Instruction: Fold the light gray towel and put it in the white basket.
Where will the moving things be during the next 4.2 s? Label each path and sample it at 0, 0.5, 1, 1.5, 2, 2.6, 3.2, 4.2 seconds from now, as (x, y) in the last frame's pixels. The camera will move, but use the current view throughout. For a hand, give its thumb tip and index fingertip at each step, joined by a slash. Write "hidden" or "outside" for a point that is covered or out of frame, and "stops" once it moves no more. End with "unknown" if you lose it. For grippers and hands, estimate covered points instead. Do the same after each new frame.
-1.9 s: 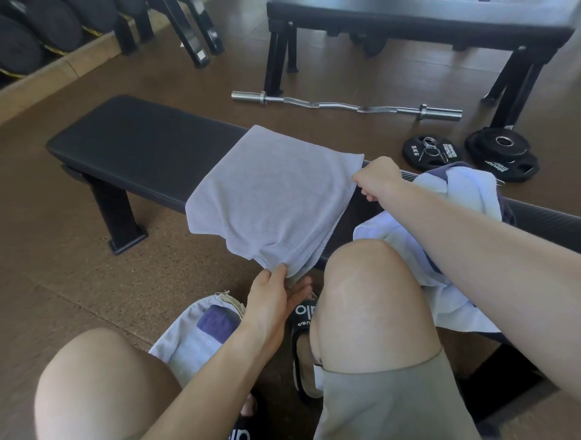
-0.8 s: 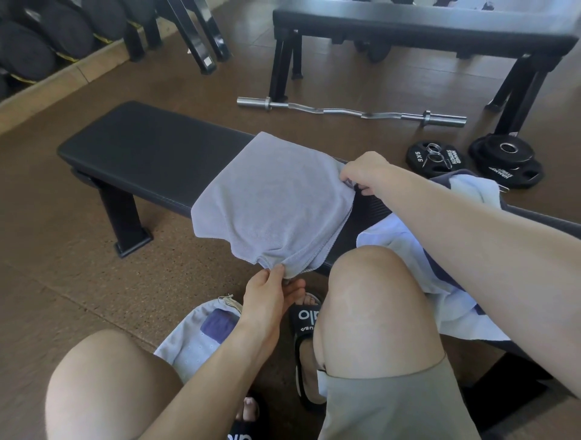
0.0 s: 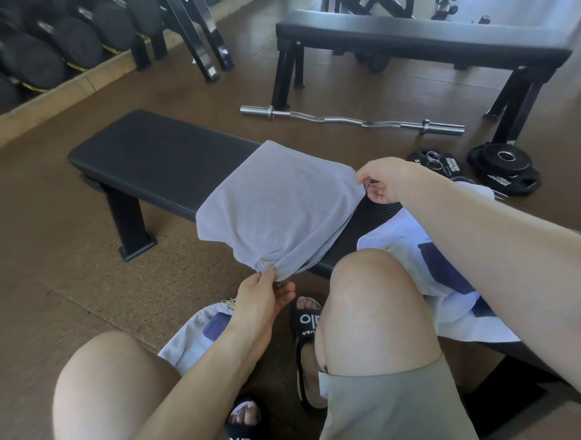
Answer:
light gray towel: (280, 208) (280, 208) (280, 208) (262, 182) (228, 116) (171, 70) (272, 205) (276, 214)
left hand: (272, 268)/(282, 268) (270, 273)/(281, 275) (269, 277)/(272, 284) (199, 182)/(205, 175) (104, 106)/(108, 89) (44, 38)/(42, 16) (263, 281)/(275, 273) (204, 211)/(197, 216)
right hand: (357, 186)/(359, 181) (363, 181)/(365, 175) (367, 182)/(368, 175) (348, 113)/(339, 114) (324, 24)/(326, 14) outside (367, 179)/(365, 180) (287, 155)/(295, 138)

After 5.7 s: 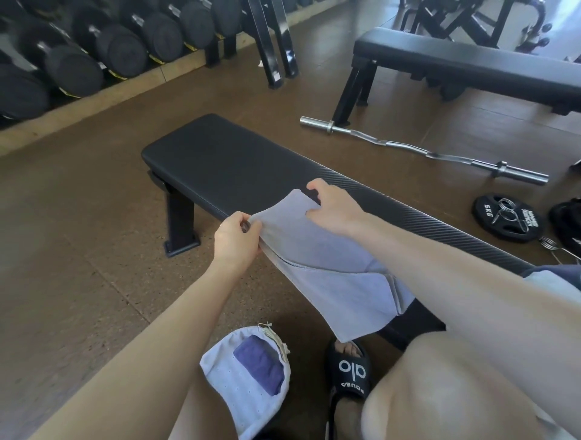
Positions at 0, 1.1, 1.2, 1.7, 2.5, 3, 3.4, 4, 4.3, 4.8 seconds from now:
light gray towel: (329, 268) (282, 175) (288, 166) (309, 176) (339, 191) (346, 240) (349, 242) (346, 250) (345, 250) (340, 252)
left hand: (255, 218)/(257, 223) (218, 94)/(225, 89) (219, 80)/(227, 77) (232, 78)/(237, 75) (307, 216)/(317, 213) (355, 306)/(358, 298) (356, 300)/(353, 292) (376, 333)/(359, 286) (347, 258)/(330, 225) (358, 298)/(331, 298)
right hand: (312, 213)/(309, 186) (327, 118)/(351, 115) (332, 102)/(353, 96) (350, 96)/(358, 71) (398, 195)/(387, 187) (420, 274)/(410, 270) (431, 288)/(382, 248) (387, 269)/(371, 238) (374, 265)/(367, 231) (373, 264)/(366, 233)

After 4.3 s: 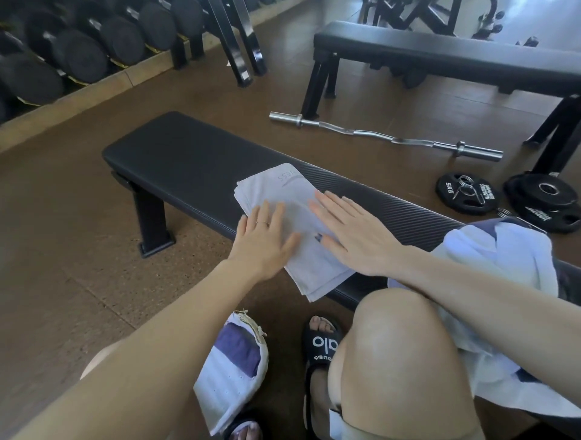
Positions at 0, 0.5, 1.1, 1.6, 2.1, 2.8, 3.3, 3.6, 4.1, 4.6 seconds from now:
light gray towel: (296, 225) (292, 227) (293, 229) (292, 228) (295, 227) (304, 225) (298, 222) (297, 220) (292, 216) (290, 210)
left hand: (298, 232)/(283, 204) (310, 267)/(286, 270) (307, 283)/(308, 290) (311, 281)/(309, 289) (306, 277)/(301, 282) (311, 297)/(318, 288) (295, 260)/(292, 260) (293, 254)/(292, 256) (282, 240)/(285, 243) (317, 273)/(320, 260)
right hand: (320, 234)/(316, 206) (322, 236)/(317, 208) (323, 242)/(315, 213) (332, 258)/(318, 231) (340, 273)/(323, 243) (379, 245)/(361, 248) (359, 223)/(347, 230) (351, 244)/(350, 242) (339, 215)/(356, 226) (339, 218)/(349, 214)

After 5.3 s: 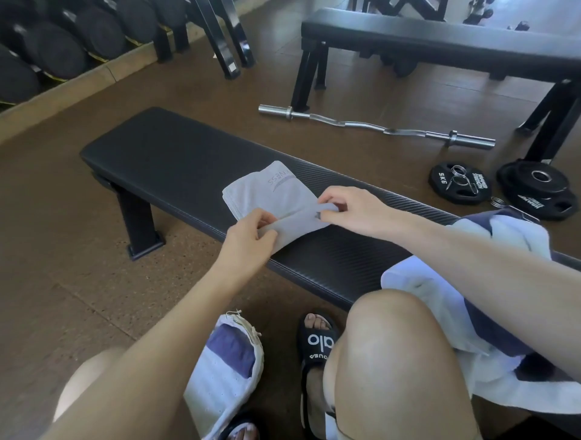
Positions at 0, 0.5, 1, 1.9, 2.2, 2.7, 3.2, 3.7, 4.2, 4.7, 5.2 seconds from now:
light gray towel: (278, 205) (273, 202) (270, 199) (268, 196) (269, 192) (266, 187) (252, 179) (248, 226) (186, 314) (208, 372) (219, 373)
left hand: (268, 231)/(276, 227) (256, 219)/(259, 212) (274, 246)/(270, 229) (237, 198)/(242, 195) (229, 201)/(246, 189) (250, 200)/(242, 193) (243, 196)/(230, 199) (230, 249)/(227, 234) (168, 322)/(165, 309) (188, 372)/(197, 357) (204, 354)/(212, 353)
right hand: (320, 214)/(318, 212) (306, 196)/(319, 195) (325, 215)/(306, 206) (290, 184)/(304, 181) (295, 182)/(287, 166) (275, 203)/(265, 179) (257, 176)/(265, 173) (263, 234)/(273, 219) (206, 333)/(210, 310) (212, 379)/(222, 362) (227, 387)/(230, 376)

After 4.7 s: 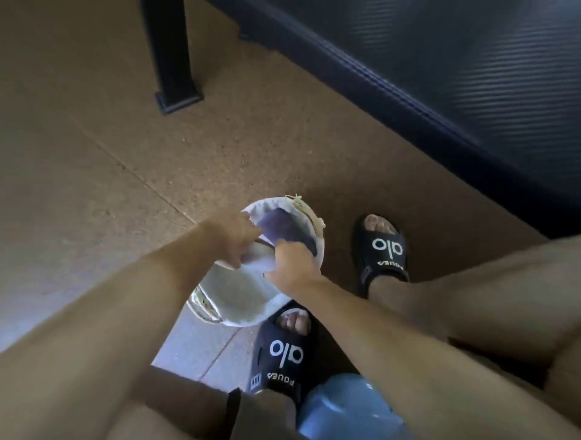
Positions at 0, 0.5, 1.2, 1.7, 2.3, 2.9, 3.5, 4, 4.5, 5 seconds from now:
light gray towel: (260, 256) (266, 257) (269, 243) (261, 246) (272, 271) (256, 235) (257, 229) (260, 238) (255, 225) (263, 227)
left hand: (241, 254)/(249, 239) (253, 236)/(261, 236) (242, 243)/(250, 236) (247, 222)/(259, 208) (294, 192)/(300, 190) (264, 239)/(258, 245) (265, 220)/(260, 231) (271, 225)/(262, 238) (279, 221)/(257, 239) (255, 223)/(240, 231)
right hand: (268, 266)/(278, 250) (278, 274)/(282, 264) (278, 247)/(285, 242) (278, 239)/(289, 233) (339, 209)/(335, 198) (270, 266)/(271, 258) (270, 244)/(271, 229) (276, 234)/(269, 235) (268, 253)/(276, 234) (282, 247)/(279, 248)

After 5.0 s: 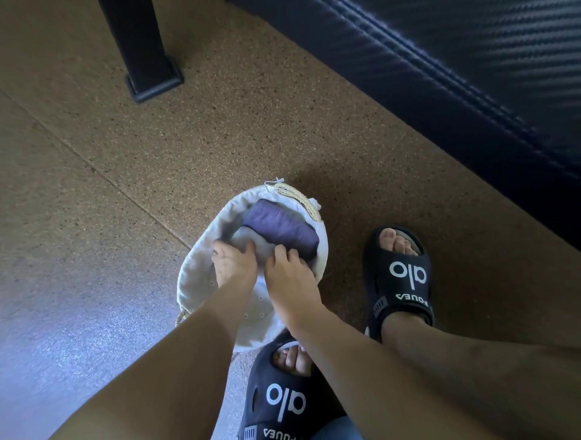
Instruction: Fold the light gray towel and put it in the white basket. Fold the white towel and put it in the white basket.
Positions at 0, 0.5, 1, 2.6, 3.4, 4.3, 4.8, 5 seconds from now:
light gray towel: (257, 247) (262, 273) (275, 307) stops
left hand: (248, 241)/(231, 250) (248, 240)/(245, 246) unknown
right hand: (280, 273)/(277, 273) (283, 264)/(281, 238) unknown

